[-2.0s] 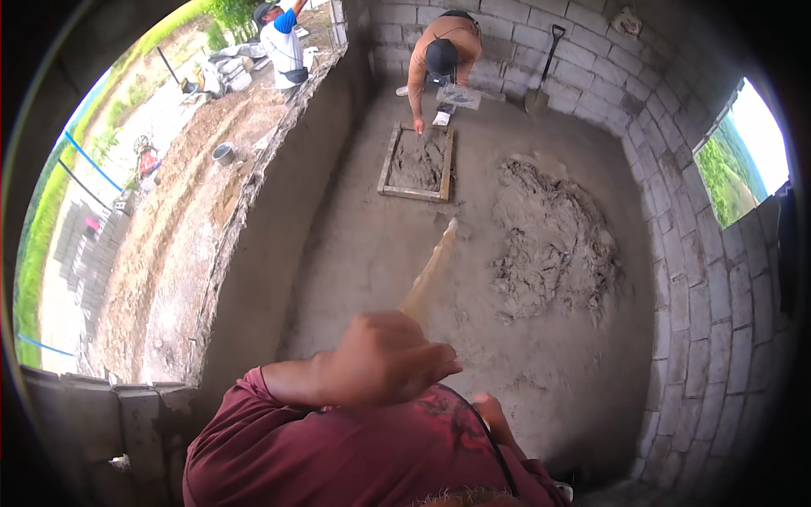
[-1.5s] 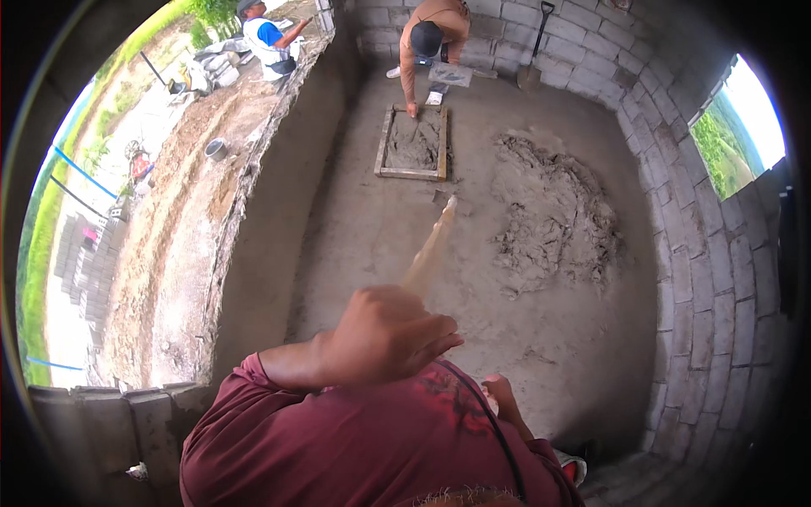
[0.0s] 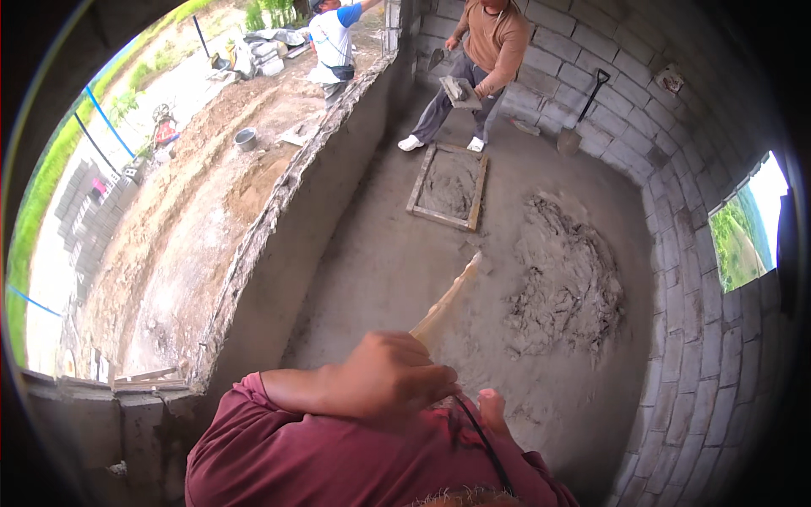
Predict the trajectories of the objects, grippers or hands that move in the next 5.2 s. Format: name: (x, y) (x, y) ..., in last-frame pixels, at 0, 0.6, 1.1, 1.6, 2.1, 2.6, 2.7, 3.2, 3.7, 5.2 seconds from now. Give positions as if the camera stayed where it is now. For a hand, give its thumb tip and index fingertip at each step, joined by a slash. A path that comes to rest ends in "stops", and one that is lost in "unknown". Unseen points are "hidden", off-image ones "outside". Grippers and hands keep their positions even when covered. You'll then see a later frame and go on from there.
long bamboo-handled hoe: (444, 304) (505, 328) (497, 351) (445, 368) (444, 379) (500, 404) (506, 403) (507, 399) (462, 383) (439, 371)
left hand: (446, 394)/(438, 388) (521, 408)/(513, 401) (507, 428)/(503, 424) (466, 451)/(451, 449) (458, 460)/(460, 455) (513, 472)/(509, 468) (519, 472)/(518, 468) (508, 471)/(507, 468) (467, 466)/(467, 461) (442, 469)/(438, 461)
right hand: (479, 398)/(481, 393) (503, 390)/(502, 386) (500, 387)/(499, 382) (489, 422)/(490, 417) (492, 431)/(492, 425) (519, 415)/(519, 410) (525, 420)/(524, 415) (512, 428)/(510, 424) (498, 431)/(498, 426) (482, 437)/(482, 433)

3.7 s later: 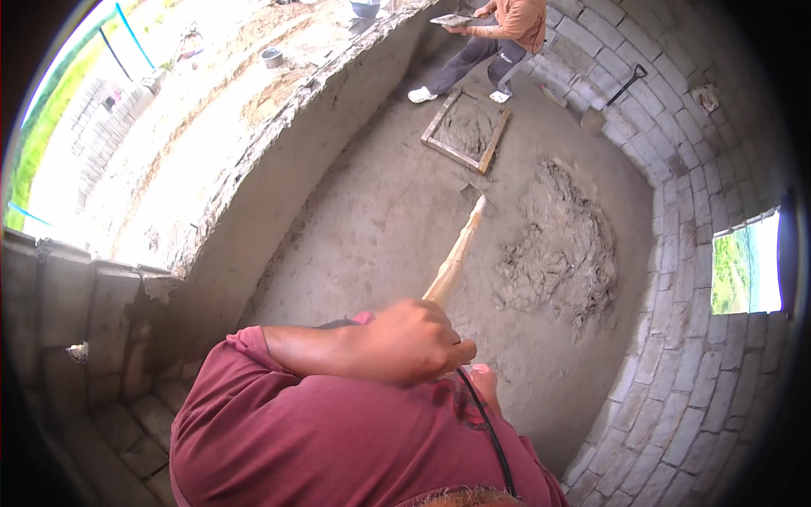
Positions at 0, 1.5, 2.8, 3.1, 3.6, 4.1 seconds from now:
long bamboo-handled hoe: (455, 259) (434, 240) (440, 241) (445, 240) (458, 245) (489, 266)
left hand: (445, 363)/(447, 354) (418, 358)/(415, 345) (421, 356)/(417, 346) (421, 360)/(416, 349) (425, 354)/(418, 343) (473, 374)/(463, 360)
right hand: (472, 373)/(472, 369) (454, 376)/(455, 372) (454, 376)/(455, 373) (449, 375)/(451, 373) (446, 373)/(446, 373) (469, 370)/(469, 368)

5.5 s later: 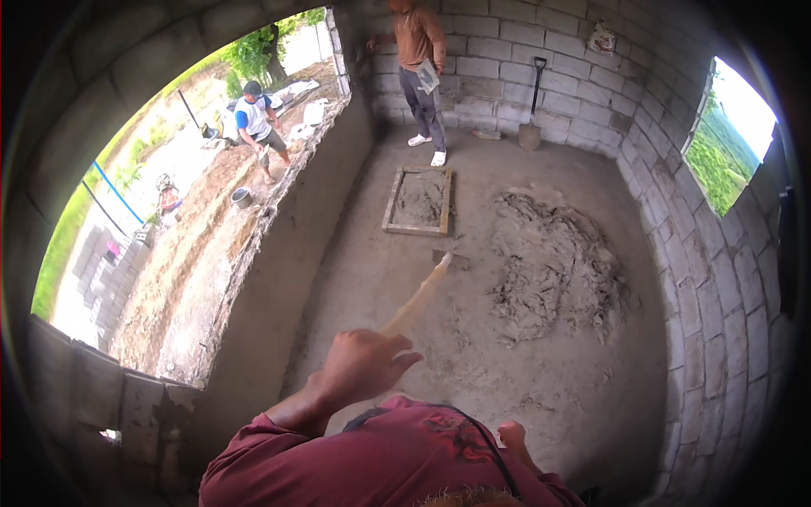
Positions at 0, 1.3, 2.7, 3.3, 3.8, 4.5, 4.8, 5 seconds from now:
long bamboo-handled hoe: (419, 298) (419, 299) (436, 267) (418, 275) (420, 276) (378, 279) (347, 275) (338, 270)
left hand: (414, 361)/(403, 353) (411, 357)/(399, 348) (352, 313)/(353, 333) (339, 363)/(315, 313) (341, 375)/(330, 348) (405, 346)/(427, 326) (382, 340)/(393, 322) (365, 348)/(374, 327)
right hand: (498, 433)/(501, 431) (498, 425)/(499, 425) (500, 458)/(504, 454) (503, 457)/(505, 454) (502, 453)/(504, 450) (488, 383)/(490, 376) (416, 323)/(419, 298) (351, 314)/(348, 289)

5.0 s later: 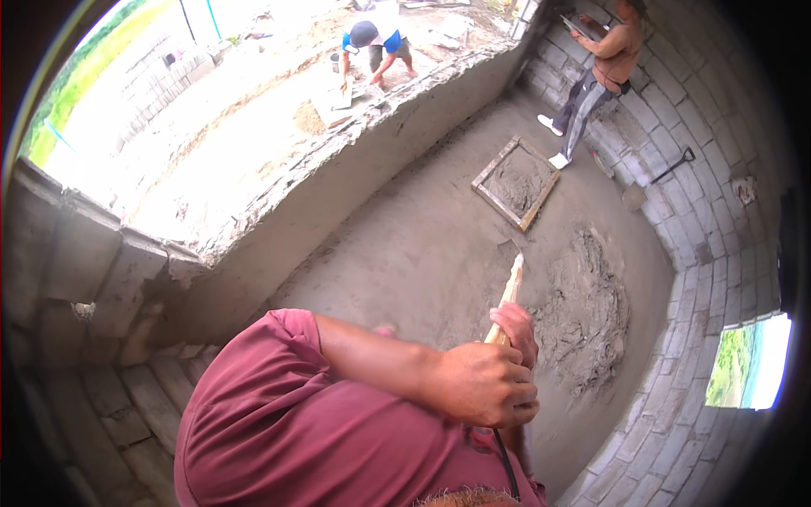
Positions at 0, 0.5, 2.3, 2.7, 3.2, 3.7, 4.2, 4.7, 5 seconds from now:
long bamboo-handled hoe: (508, 299) (486, 259) (438, 132) (435, 136) (440, 139) (443, 140) stops
left hand: (506, 415)/(527, 403) (489, 375)/(502, 357) (442, 180)/(444, 168) (430, 185)/(431, 176) (433, 193)/(430, 183) stops
right hand: (482, 341)/(500, 320) (454, 303)/(474, 296) (419, 162)/(434, 151) (419, 168)/(433, 158) (423, 171)/(436, 163) (425, 173)/(439, 169) stops

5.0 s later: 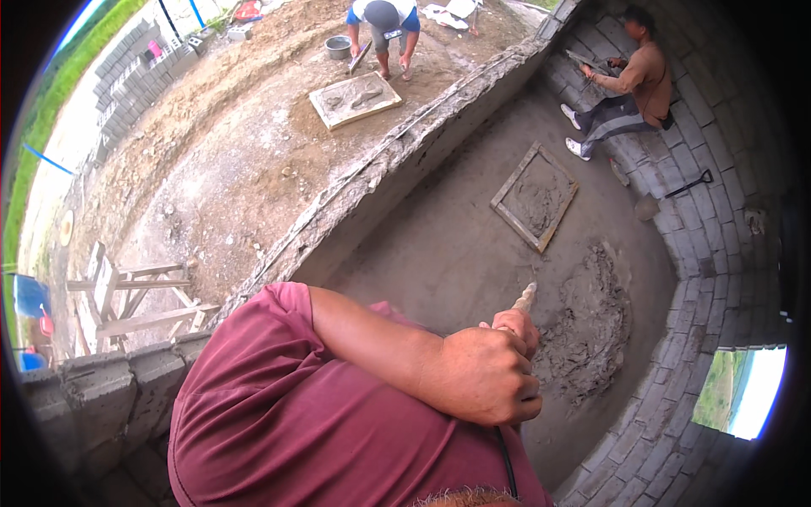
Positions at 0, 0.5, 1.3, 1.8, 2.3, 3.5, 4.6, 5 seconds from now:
long bamboo-handled hoe: (523, 302) (525, 306) (539, 304) (601, 303) (600, 292) (605, 286) (609, 293) (606, 293)
left hand: (510, 408)/(508, 396) (509, 410)/(511, 399) (535, 402)/(544, 386) (494, 315)/(509, 291) (389, 259)/(388, 248) (350, 244)/(351, 237) (347, 256)/(349, 248) (342, 253)/(343, 247)
right hand: (486, 326)/(506, 329) (486, 329)/(506, 332) (504, 329)/(521, 326) (616, 298)/(626, 301) (678, 298)/(680, 307) (692, 282)/(690, 287) (680, 300)/(683, 306) (677, 300)/(680, 306)

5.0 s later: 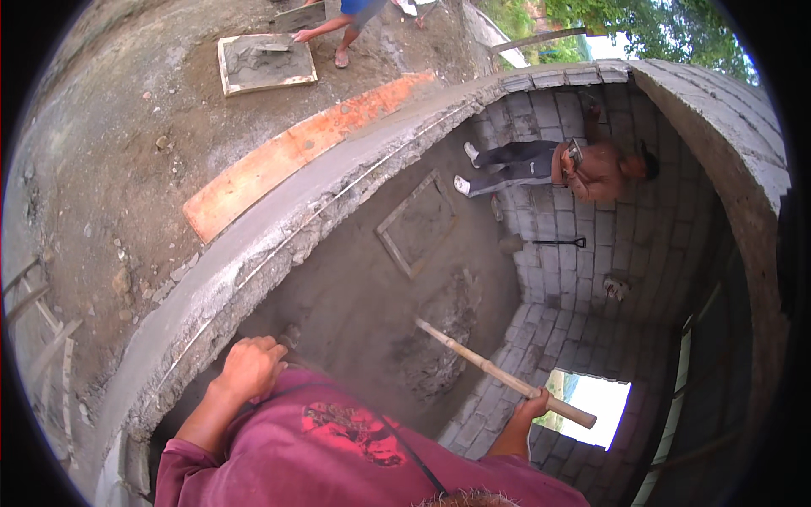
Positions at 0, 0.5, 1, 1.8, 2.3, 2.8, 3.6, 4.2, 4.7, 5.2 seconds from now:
long bamboo-handled hoe: (488, 368) (486, 368) (488, 371) (485, 376) (489, 382) (501, 372) (502, 403) (511, 405) (532, 404) hidden
left hand: (283, 368)/(281, 356) (290, 369)/(287, 356) (295, 374)/(293, 365) (304, 375)/(299, 366) (311, 381)/(309, 371) (347, 402)/(349, 391) (376, 401)/(375, 388) (376, 398)/(378, 385) (522, 447)/(541, 445) (548, 472)/(558, 469)
right hand: (544, 389)/(545, 391) (544, 393)/(544, 395) (548, 398)/(548, 398) (541, 408)/(543, 409) (546, 414)/(548, 415) (559, 396)/(562, 398) (533, 418)/(535, 421) (533, 409)/(537, 412) (534, 397)/(535, 398) (496, 426)/(506, 421)

